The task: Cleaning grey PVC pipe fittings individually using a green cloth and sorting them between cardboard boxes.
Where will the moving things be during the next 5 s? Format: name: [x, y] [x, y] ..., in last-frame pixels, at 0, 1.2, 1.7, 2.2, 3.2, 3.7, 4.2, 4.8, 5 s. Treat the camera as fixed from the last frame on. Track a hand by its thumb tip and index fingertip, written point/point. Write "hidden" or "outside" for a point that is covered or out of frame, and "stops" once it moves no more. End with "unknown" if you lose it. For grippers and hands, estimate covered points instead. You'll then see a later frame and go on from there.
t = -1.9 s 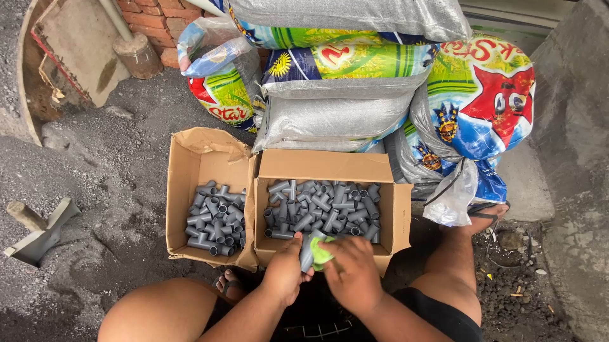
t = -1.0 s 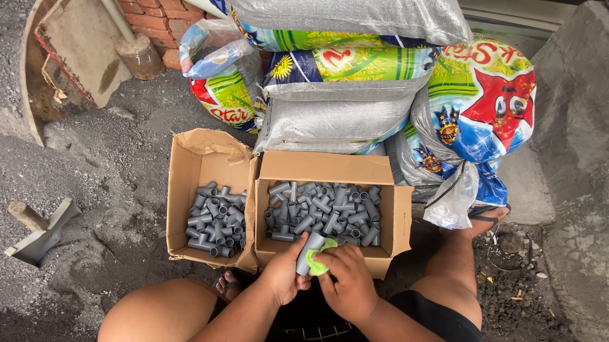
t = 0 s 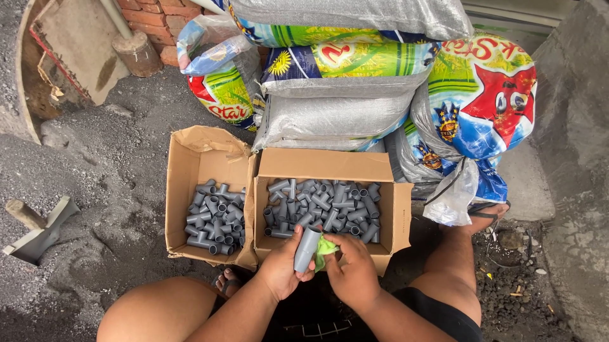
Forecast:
green cloth: [324, 251] [322, 243] [322, 240] [319, 257] [324, 241] [327, 240] [314, 254] [314, 239] [314, 234]
grey PVC tee fitting: [306, 249] [310, 246] [307, 249] [304, 249] [313, 235] [311, 235] [304, 237] [298, 236] [300, 233]
left hand: [296, 224]/[321, 233] [310, 232]/[307, 232] [324, 251]/[311, 242] [317, 248]/[305, 239] [306, 235]/[301, 233] [293, 230]/[301, 230] [292, 247]/[297, 231] [284, 231]/[297, 244] [286, 229]/[296, 241]
right hand: [329, 253]/[326, 237] [327, 251]/[320, 234] [329, 251]/[320, 233] [316, 259]/[316, 246] [333, 239]/[325, 226] [330, 248]/[323, 233] [317, 263]/[316, 250] [319, 241]/[320, 225] [319, 231]/[319, 219]

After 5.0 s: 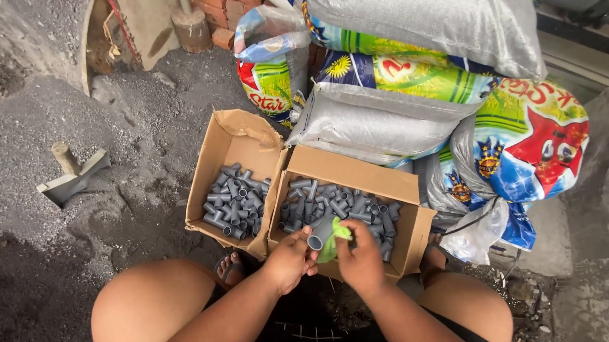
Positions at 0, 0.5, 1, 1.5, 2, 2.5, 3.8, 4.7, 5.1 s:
green cloth: [334, 238] [351, 233] [362, 224] [415, 217] [379, 223] [377, 224] [367, 247] [360, 250] [359, 248]
grey PVC tee fitting: [321, 234] [276, 209] hidden hidden hidden hidden hidden hidden hidden
grey PVC tee fitting: hidden hidden hidden hidden hidden hidden [341, 245] [336, 261] [336, 258]
left hand: [308, 227]/[315, 241] [266, 211]/[270, 216] [245, 223]/[238, 223] [300, 232]/[296, 225] [329, 234]/[325, 221] [313, 233]/[321, 231] [341, 262]/[332, 247] [339, 275]/[341, 252] [340, 270]/[337, 246]
right hand: [340, 236]/[341, 225] [382, 224]/[384, 216] [399, 216]/[404, 206] [452, 218]/[463, 211] [383, 238]/[380, 231] [381, 242]/[376, 234] [366, 261]/[363, 239] [346, 263]/[347, 246] [348, 257]/[346, 245]

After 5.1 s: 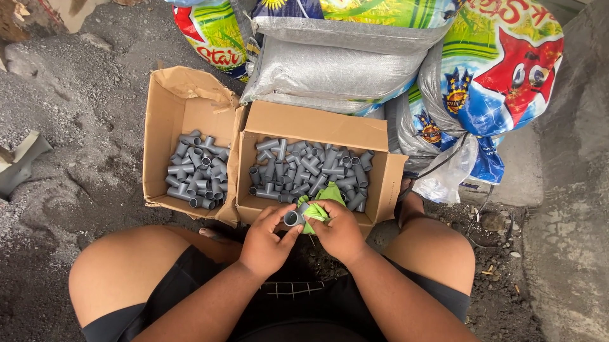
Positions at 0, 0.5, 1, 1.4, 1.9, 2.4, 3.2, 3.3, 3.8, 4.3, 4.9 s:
grey PVC tee fitting: [295, 217] [290, 209] [296, 207] [293, 200] [295, 204] [296, 205] [298, 210] [295, 212] [298, 216] [304, 223] [302, 226]
left hand: [299, 228]/[295, 204] [293, 219]/[284, 206] [282, 210]/[281, 216] [277, 205]/[290, 210] [277, 200]/[291, 209] [280, 202]/[294, 211] [297, 210]/[298, 216] [300, 214]/[297, 216] [307, 224]/[299, 212] [312, 233]/[305, 220] [307, 227]/[307, 215]
right hand: [311, 213]/[309, 202] [306, 217]/[311, 206] [297, 226]/[291, 207] [296, 224]/[288, 207] [316, 216]/[313, 203] [316, 217]/[315, 204] [313, 208]/[313, 191] [312, 216]/[309, 194] [313, 213]/[305, 203] [319, 207]/[319, 208] [314, 210]/[308, 204]

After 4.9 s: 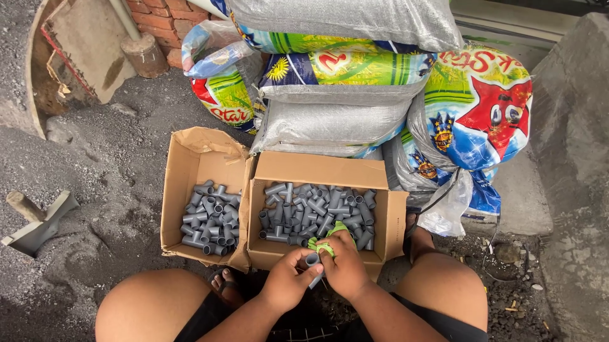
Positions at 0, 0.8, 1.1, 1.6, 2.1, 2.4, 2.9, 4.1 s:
grey PVC tee fitting: [313, 266] [303, 253] [302, 256] [296, 254] [299, 253] [300, 253] [300, 257] [295, 243]
left hand: [319, 267]/[318, 256] [311, 258]/[303, 243] [305, 251]/[297, 243] [289, 239]/[295, 244] [286, 240]/[298, 241] [291, 241]/[298, 246] [297, 242]/[309, 249] [291, 241]/[303, 239]
right hand: [324, 250]/[318, 244] [321, 254]/[315, 240] [313, 256]/[309, 239] [309, 264]/[303, 246] [319, 253]/[312, 238] [307, 270]/[300, 255] [311, 262]/[305, 247] [302, 267]/[304, 243]

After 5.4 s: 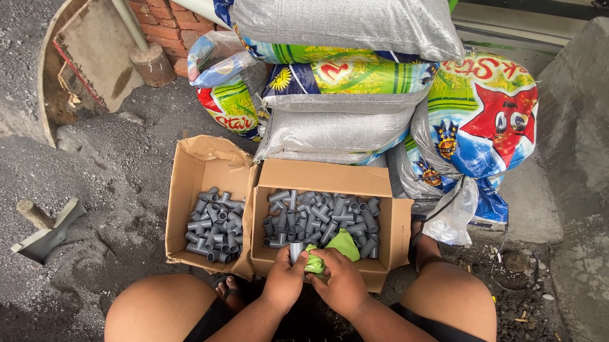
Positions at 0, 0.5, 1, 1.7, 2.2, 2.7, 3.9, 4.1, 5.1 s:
green cloth: [332, 252] [333, 251] [333, 251] [332, 250] [332, 244] [330, 246] [312, 249] stops
grey PVC tee fitting: [297, 254] [300, 258] [300, 257] [309, 251] [313, 238] [311, 246] [289, 242] [301, 232] [303, 240]
left hand: [303, 253]/[303, 251] [307, 254]/[305, 257] [318, 261]/[310, 258] [321, 255]/[319, 253] [323, 241]/[322, 235] [324, 248]/[321, 239] [287, 229]/[293, 229] [298, 227]/[296, 223] [304, 246]/[298, 223]
right hand: [310, 277]/[311, 252] [323, 266]/[320, 246] [328, 260]/[325, 270] [330, 256]/[328, 255] [335, 247]/[337, 245] [331, 263]/[334, 232] [314, 241]/[314, 230] [309, 257]/[303, 242] [315, 251]/[310, 232]

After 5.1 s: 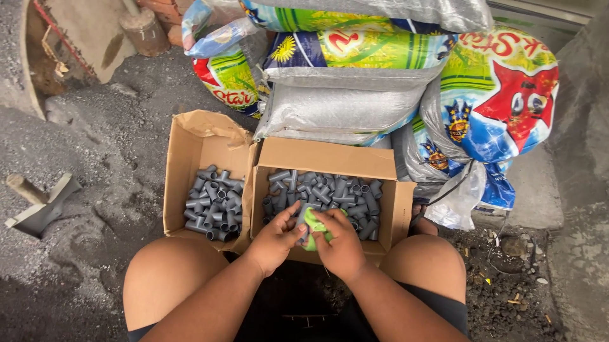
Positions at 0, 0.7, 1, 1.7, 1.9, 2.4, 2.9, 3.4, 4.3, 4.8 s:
green cloth: [318, 227] [305, 223] [300, 225] [315, 225] [318, 222] [323, 219] [320, 221] [315, 221] [318, 223] [320, 227]
grey PVC tee fitting: [304, 219] [290, 228] [286, 224] [294, 233] [297, 230] [302, 221] [301, 220] [296, 224] [299, 224] [301, 223]
left hand: [305, 226]/[299, 203] [278, 210]/[300, 211] [275, 206]/[298, 210] [288, 211]/[304, 218] [290, 212]/[305, 214] [297, 221]/[302, 216] [308, 230]/[302, 210] [309, 232]/[301, 206] [306, 229]/[294, 218] [308, 225]/[297, 209]
right hand: [316, 231]/[312, 212] [299, 241]/[299, 213] [297, 240]/[292, 219] [304, 238]/[299, 219] [308, 228]/[305, 215] [310, 232]/[301, 220] [313, 229]/[308, 217] [311, 229]/[306, 218] [314, 225]/[309, 217] [323, 215]/[319, 210]

